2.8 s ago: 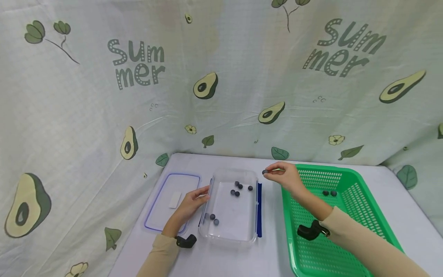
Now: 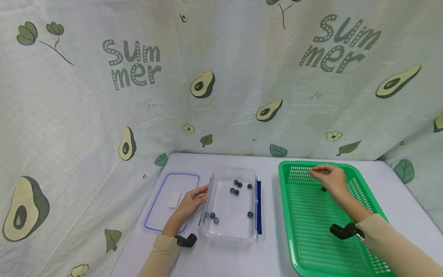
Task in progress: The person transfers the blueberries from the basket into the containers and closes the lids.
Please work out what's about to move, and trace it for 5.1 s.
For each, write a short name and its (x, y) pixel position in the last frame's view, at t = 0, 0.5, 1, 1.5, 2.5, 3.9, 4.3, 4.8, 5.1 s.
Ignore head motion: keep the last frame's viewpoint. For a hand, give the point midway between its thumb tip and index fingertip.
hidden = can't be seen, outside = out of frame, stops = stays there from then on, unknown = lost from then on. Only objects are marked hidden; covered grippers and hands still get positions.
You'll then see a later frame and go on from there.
dark blueberry: (324, 189) (324, 189) (324, 189) (324, 189) (324, 188) (303, 171) (284, 171) (252, 179) (244, 182)
right hand: (316, 171) (327, 179) (332, 185) (332, 188) (330, 188) (306, 171) (287, 172) (256, 180) (248, 184)

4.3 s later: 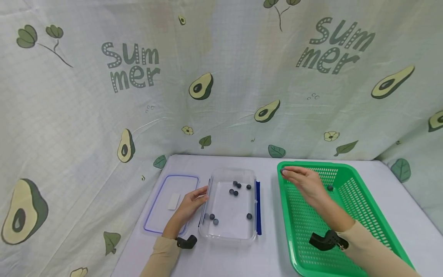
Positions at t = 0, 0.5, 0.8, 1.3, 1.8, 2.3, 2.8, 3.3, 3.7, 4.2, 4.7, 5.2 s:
dark blueberry: (283, 171) (252, 179) (244, 183) (240, 187) (220, 207) stops
right hand: (286, 171) (255, 180) (247, 184) (243, 188) (253, 180) (283, 170) (319, 167) (338, 171) (338, 177) (339, 181) (338, 185) (337, 187)

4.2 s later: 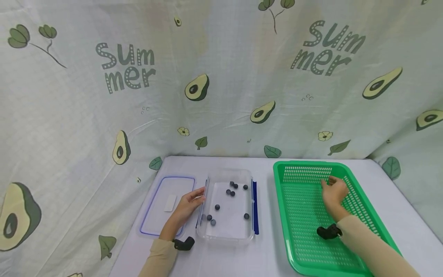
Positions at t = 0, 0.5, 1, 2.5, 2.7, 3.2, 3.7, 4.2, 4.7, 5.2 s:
dark blueberry: (325, 186) (326, 186) (327, 187) (317, 174) (315, 170) (306, 166) (290, 163) (265, 169) (252, 177) (242, 183)
right hand: (333, 179) (332, 184) (331, 186) (321, 174) (319, 170) (310, 166) (293, 164) (267, 171) (253, 177) (244, 184)

